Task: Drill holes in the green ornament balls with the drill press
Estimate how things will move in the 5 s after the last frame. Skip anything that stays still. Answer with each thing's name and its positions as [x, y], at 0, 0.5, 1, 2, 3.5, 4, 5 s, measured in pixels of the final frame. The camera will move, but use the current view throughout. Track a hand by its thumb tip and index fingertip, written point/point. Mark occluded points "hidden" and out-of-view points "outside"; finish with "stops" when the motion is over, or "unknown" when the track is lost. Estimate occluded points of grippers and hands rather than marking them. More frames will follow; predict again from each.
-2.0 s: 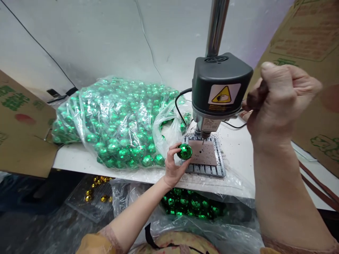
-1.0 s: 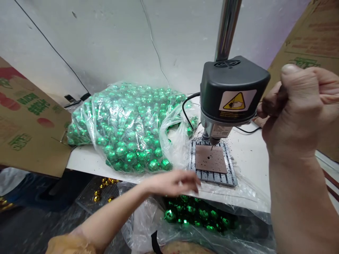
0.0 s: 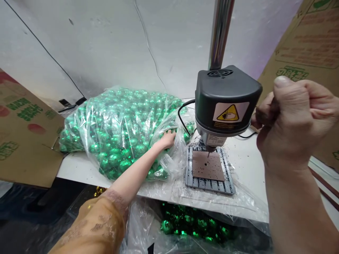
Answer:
drill press feed lever: [266, 113] [267, 114] [267, 114] [267, 113] [255, 143] [268, 129] [265, 128]
green faceted ornament ball: hidden [183, 149] [197, 153] [207, 160] [207, 161] [203, 163] hidden
left hand: [176, 140]/[177, 137] [180, 140]/[183, 139] [199, 154]/[194, 144] [212, 164]/[205, 153] [213, 166]/[206, 154] [210, 171]/[201, 161] [177, 132]/[178, 130]
right hand: [278, 80]/[275, 113] [281, 78]/[278, 114] [283, 71]/[282, 111] [280, 75]/[284, 109] [274, 151]/[273, 169] [287, 99]/[284, 135] [289, 99]/[277, 132]

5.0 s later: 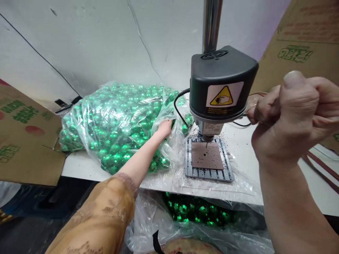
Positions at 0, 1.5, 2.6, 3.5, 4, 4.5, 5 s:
drill press feed lever: [262, 111] [263, 114] [256, 125] [251, 128] [256, 122] [263, 112] [263, 110]
left hand: [174, 125]/[176, 123] [207, 154]/[202, 140] [211, 157]/[203, 144] [211, 156]/[203, 145] [213, 155]/[203, 144] [197, 224]/[202, 210] [177, 161]/[184, 161]
right hand: [287, 76]/[274, 115] [293, 81]/[284, 120] [281, 108]/[282, 142] [264, 131]/[269, 154] [280, 102]/[275, 135] [289, 74]/[284, 113] [286, 77]/[271, 116]

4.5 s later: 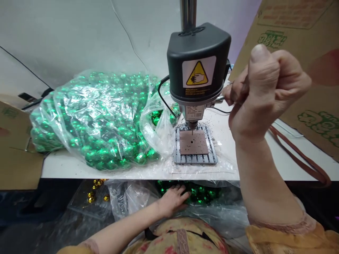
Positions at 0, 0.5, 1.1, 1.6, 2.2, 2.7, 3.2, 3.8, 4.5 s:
drill press feed lever: [236, 92] [237, 90] [236, 91] [239, 91] [239, 91] [231, 107] [228, 113] [238, 88] [237, 87]
green faceted ornament ball: hidden [156, 118] [163, 120] [187, 135] [192, 138] [192, 139] [192, 138] [190, 156] hidden
left hand: [187, 205]/[192, 193] [166, 150]/[172, 150] [164, 119]/[163, 113] [189, 137]/[187, 127] [197, 143]/[190, 131] [197, 144]/[191, 132] [197, 143]/[191, 131] [195, 165]/[191, 152] [181, 164]/[185, 165]
right hand: [257, 49]/[254, 92] [255, 53]/[243, 96] [256, 54]/[250, 94] [260, 50]/[252, 97] [261, 48]/[255, 95] [251, 91]/[250, 122] [236, 116]/[246, 136] [253, 42]/[253, 83] [254, 44]/[246, 89]

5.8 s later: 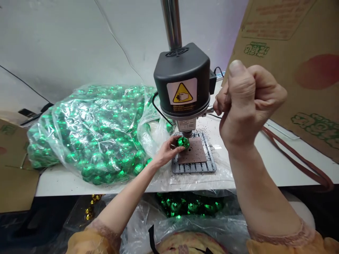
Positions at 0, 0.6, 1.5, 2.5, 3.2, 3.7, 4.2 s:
drill press feed lever: [222, 103] [223, 102] [218, 123] [223, 107] [221, 104] stops
green faceted ornament ball: [183, 143] [189, 147] [190, 148] [189, 149] hidden hidden hidden
left hand: [185, 146]/[182, 136] [195, 152]/[188, 141] [195, 153]/[188, 141] [194, 154]/[185, 144] [181, 171]/[183, 168] [167, 128]/[168, 124] [164, 130]/[166, 125]
right hand: [234, 64]/[234, 102] [235, 67]/[237, 106] [229, 115]/[236, 137] [230, 81]/[237, 114] [236, 70]/[234, 106] [234, 71]/[230, 108] [232, 73]/[229, 108]

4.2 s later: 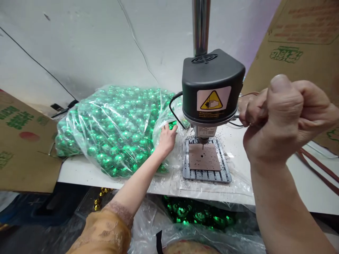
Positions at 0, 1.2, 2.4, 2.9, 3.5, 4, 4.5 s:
drill press feed lever: [253, 112] [255, 117] [255, 118] [252, 124] [244, 132] [243, 134] [253, 109]
green faceted ornament ball: [172, 126] [201, 148] [203, 152] stops
left hand: [176, 133]/[178, 128] [203, 148]/[197, 140] [205, 157]/[200, 145] stops
right hand: [270, 81]/[262, 118] [277, 81]/[271, 119] [278, 83]/[271, 122] [276, 100]/[272, 136] [261, 126]/[268, 151] [253, 140]/[260, 159] [264, 73]/[273, 110]

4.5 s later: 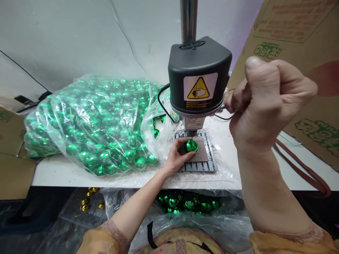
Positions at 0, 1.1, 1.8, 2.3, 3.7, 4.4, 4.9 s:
drill press feed lever: [238, 99] [238, 100] [239, 100] [240, 99] [230, 122] [240, 106] [237, 106]
green faceted ornament ball: hidden [155, 127] [185, 143] [189, 146] [193, 147] [190, 151] hidden
left hand: [195, 151]/[189, 140] [161, 132]/[160, 123] [189, 147]/[183, 136] [194, 151]/[190, 138] [198, 151]/[190, 140] [196, 157]/[188, 147] [196, 227]/[202, 202]
right hand: [249, 61]/[256, 100] [259, 59]/[252, 102] [260, 58]/[253, 99] [260, 57]/[254, 99] [241, 119]/[247, 142] [254, 70]/[256, 110] [258, 70]/[250, 110]

